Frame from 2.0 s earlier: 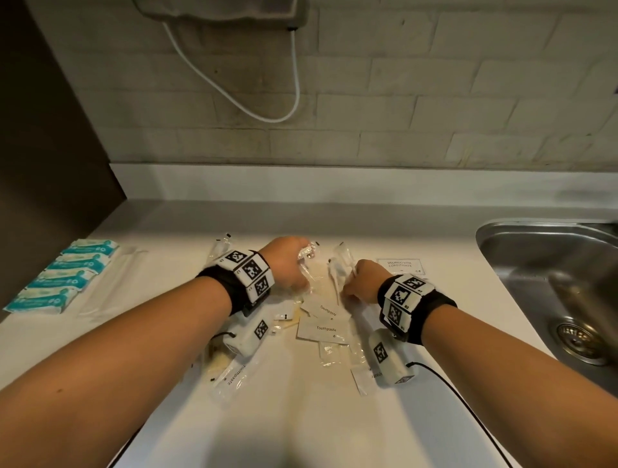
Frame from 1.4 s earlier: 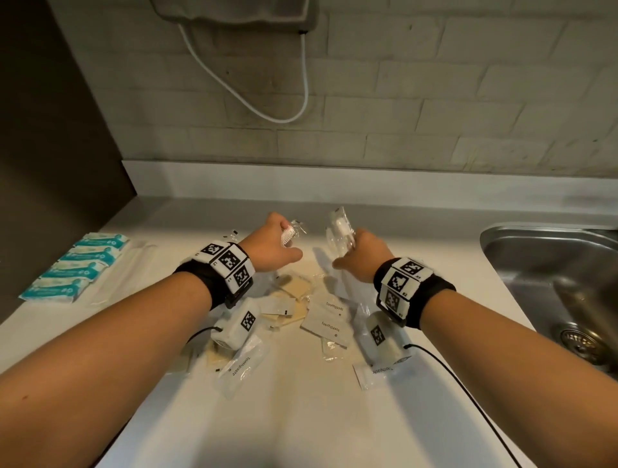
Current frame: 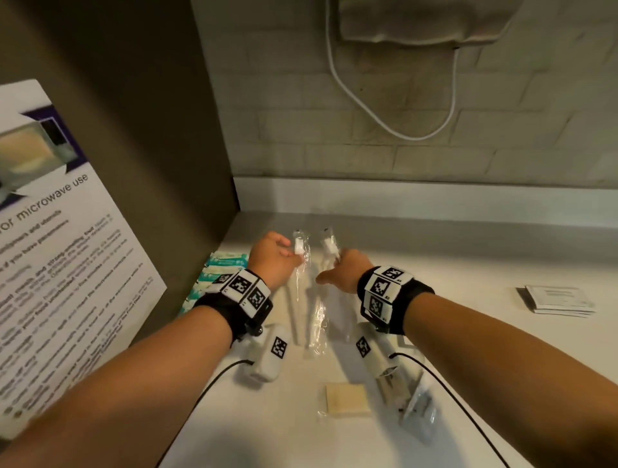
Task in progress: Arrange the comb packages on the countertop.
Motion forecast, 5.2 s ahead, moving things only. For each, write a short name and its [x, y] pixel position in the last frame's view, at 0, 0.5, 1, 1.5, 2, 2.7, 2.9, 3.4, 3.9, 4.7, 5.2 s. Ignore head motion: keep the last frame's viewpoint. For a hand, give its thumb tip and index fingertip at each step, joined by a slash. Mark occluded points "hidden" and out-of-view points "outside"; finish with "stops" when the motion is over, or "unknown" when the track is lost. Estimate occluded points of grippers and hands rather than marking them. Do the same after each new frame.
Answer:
wrapped white toothbrush: [299, 288] [306, 303] [330, 309] [330, 310] [324, 308] [343, 314] [337, 310] [335, 277] stops
wrapped white toothbrush: [323, 291] [325, 297] [350, 305] [353, 305] [346, 312] [378, 317] [408, 304] stops
bunch of wrapped toothbrushes: hidden hidden hidden [371, 307] [370, 308] [390, 306] [392, 303] [390, 276] stops
toothpick packet: hidden hidden hidden hidden hidden hidden hidden hidden [458, 346] [458, 346] [469, 354]
white toothpaste sachet: hidden hidden hidden hidden hidden hidden hidden [447, 342] [452, 298] [442, 302] [429, 297]
left hand: [303, 254]/[290, 244] [308, 272]/[305, 265] [327, 281]/[324, 271] [345, 286]/[345, 267] [350, 320]/[352, 280] [369, 320]/[361, 284] [369, 319]/[362, 283] [456, 369]/[446, 316] [460, 310]/[449, 311] [463, 316]/[452, 301] [468, 372]/[451, 347]
right hand: [315, 276]/[333, 271] [316, 282]/[336, 271] [342, 287]/[363, 279] [359, 268]/[370, 276] [353, 296]/[366, 259] [376, 324]/[370, 290] [384, 313]/[378, 285] [484, 364]/[494, 339] [511, 382]/[511, 362] [529, 339]/[529, 339] [495, 348]/[505, 349]

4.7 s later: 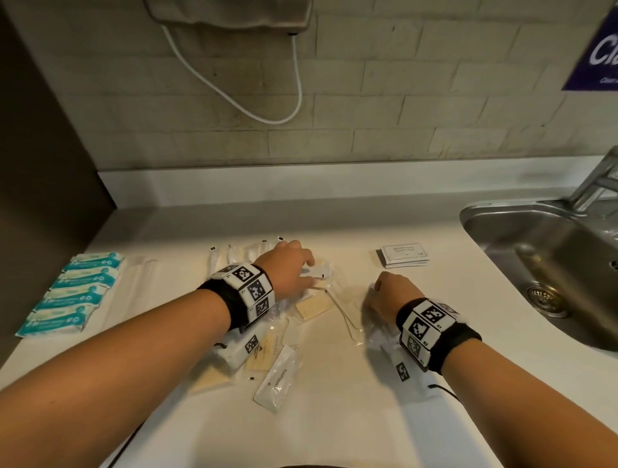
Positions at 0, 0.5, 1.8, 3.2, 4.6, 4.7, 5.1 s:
clear comb package: [346, 312] [337, 305] [320, 282] [108, 286] [69, 298] [68, 297] [74, 296]
clear comb package: hidden hidden [292, 286] [159, 290] [133, 297] stops
toothpick packet: [314, 306] [322, 311] [328, 330] hidden hidden hidden hidden
left hand: [318, 279]/[313, 268] [320, 326]/[310, 308] [296, 282]/[276, 294] [169, 309]/[173, 291] [122, 313]/[127, 301] [121, 312]/[127, 301] [123, 308]/[130, 296]
right hand: [375, 290]/[379, 290] [346, 302]/[356, 301] [320, 281]/[327, 270] [182, 290]/[198, 284] [123, 318]/[137, 305] [121, 317]/[136, 307] [128, 313]/[139, 294]

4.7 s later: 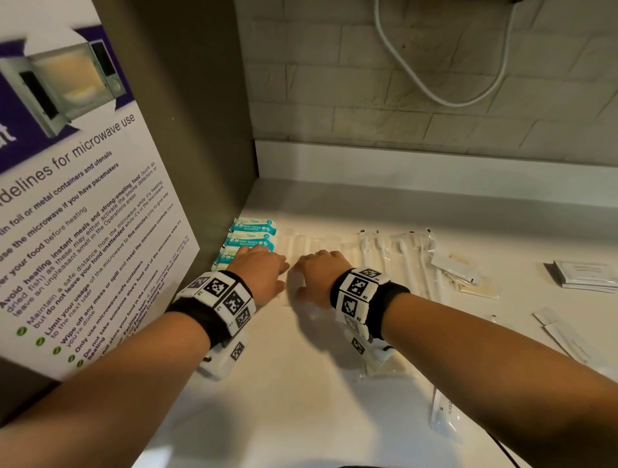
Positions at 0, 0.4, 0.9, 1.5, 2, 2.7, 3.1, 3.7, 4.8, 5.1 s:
clear comb package: [319, 265] [321, 265] [331, 266] [331, 264] [331, 264] [331, 264] [347, 267] [347, 265] [349, 266] [353, 258]
clear comb package: [297, 267] [298, 268] [311, 265] [312, 264] [312, 264] [313, 265] [328, 266] [329, 264] [328, 259] [329, 260]
left hand: [286, 280]/[286, 270] [290, 276]/[291, 265] [320, 287]/[321, 264] [320, 285]/[322, 263] [320, 285]/[320, 262] [324, 280]/[326, 257] [341, 292]/[342, 263] [341, 291]/[342, 262] [348, 281]/[348, 259] [417, 292]/[421, 277]
right hand: [295, 286]/[299, 277] [301, 283]/[302, 265] [323, 294]/[328, 267] [328, 291]/[330, 268] [326, 290]/[329, 266] [336, 282]/[332, 260] [345, 297]/[348, 268] [344, 295]/[348, 270] [355, 280]/[350, 248] [441, 260]/[434, 245]

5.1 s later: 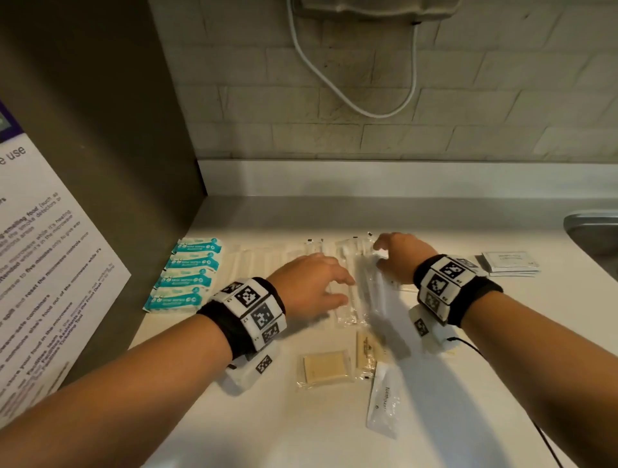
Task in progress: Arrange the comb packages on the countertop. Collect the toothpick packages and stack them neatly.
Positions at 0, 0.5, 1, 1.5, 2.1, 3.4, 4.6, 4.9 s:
bunch of wrapped toothbrushes: [359, 276] [359, 276] [359, 276] [359, 276] [359, 276] [365, 283] [376, 284] [378, 284]
white toothpaste sachet: [385, 399] [381, 403] [390, 388] [461, 308] [459, 324] stops
white toothpaste sachet: hidden [409, 273] [468, 279] [489, 307] hidden hidden hidden hidden
left hand: [348, 295]/[354, 280] [399, 384]/[404, 356] [398, 369]/[401, 356] [456, 294]/[456, 286] [390, 282]/[396, 276] [362, 297]/[354, 265] [381, 304]/[376, 271] [381, 303]/[376, 271]
right hand: [376, 261]/[371, 248] [421, 279]/[426, 269] [476, 290]/[486, 287] [494, 305]/[504, 309] [417, 284]/[407, 269] [370, 300]/[363, 270] [394, 307]/[386, 269] [392, 305]/[384, 267]

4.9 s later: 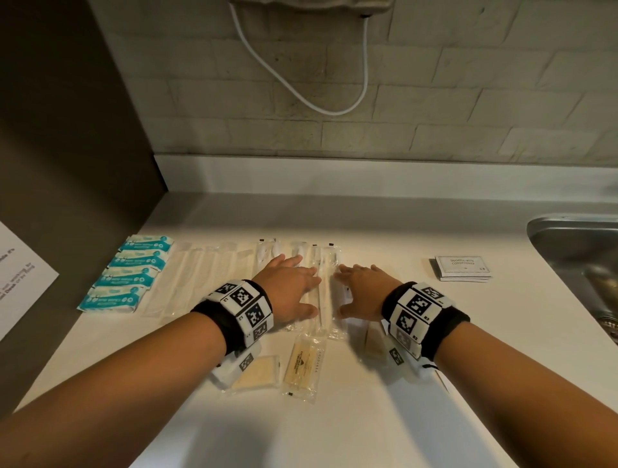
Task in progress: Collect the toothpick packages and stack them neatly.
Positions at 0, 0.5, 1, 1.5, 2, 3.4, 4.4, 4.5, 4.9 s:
wrapped white toothbrush: [261, 255] [255, 287] [256, 284] [256, 285] [260, 276] stops
wrapped white toothbrush: [274, 249] [274, 249] [276, 282] [275, 284] [279, 281] stops
bunch of wrapped toothbrushes: [321, 288] [308, 279] [303, 275] [304, 278] [307, 299] stops
toothpick packet: [256, 373] [256, 373] [256, 373] [256, 373] [263, 368] [287, 339] [297, 313] [298, 314] [324, 309]
toothpick packet: [303, 366] [303, 366] [303, 366] [303, 366] [292, 373] [328, 343] [320, 319] [320, 322] [331, 316]
left hand: [321, 307]/[323, 274] [265, 284]/[274, 260] [264, 305]/[270, 276] [263, 307]/[270, 277] [257, 369]/[260, 352] [286, 333]/[293, 327] [288, 314]/[288, 300] [291, 306]/[297, 304] [328, 282]/[332, 279]
right hand: [332, 310]/[332, 270] [283, 303]/[279, 268] [276, 314]/[275, 279] [277, 316]/[277, 284] [296, 367]/[299, 370] [331, 328]/[322, 330] [326, 310]/[318, 311] [326, 310]/[320, 304] [334, 298]/[336, 291]

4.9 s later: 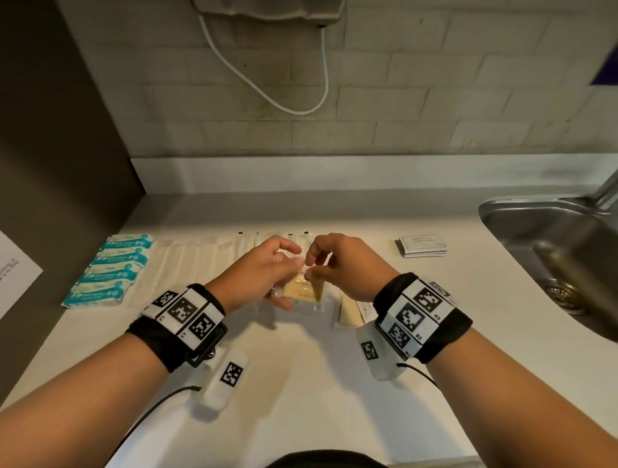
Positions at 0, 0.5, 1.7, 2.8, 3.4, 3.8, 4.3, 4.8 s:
toothpick packet: [300, 288] [305, 245] [305, 240] [312, 274] [312, 315] [321, 338] stops
toothpick packet: [305, 289] [307, 247] [306, 243] [313, 276] [313, 317] [321, 339] stops
toothpick packet: [349, 312] [349, 312] [349, 312] [351, 317] [324, 318] [328, 343] stops
pair of toothpick packets: [347, 261] [347, 261] [335, 268] hidden [326, 317] [328, 340] stops
left hand: [299, 255]/[304, 254] [298, 230]/[313, 225] [302, 226]/[314, 221] [306, 259]/[321, 253] [307, 295]/[324, 296] [335, 342]/[334, 315] [330, 352]/[321, 330] [328, 360]/[323, 331]
right hand: [305, 270]/[308, 264] [373, 264]/[366, 258] [348, 281]/[349, 266] [366, 324]/[347, 304] [337, 335]/[327, 301] [340, 373]/[329, 314] [342, 346]/[334, 325] [342, 350]/[334, 334]

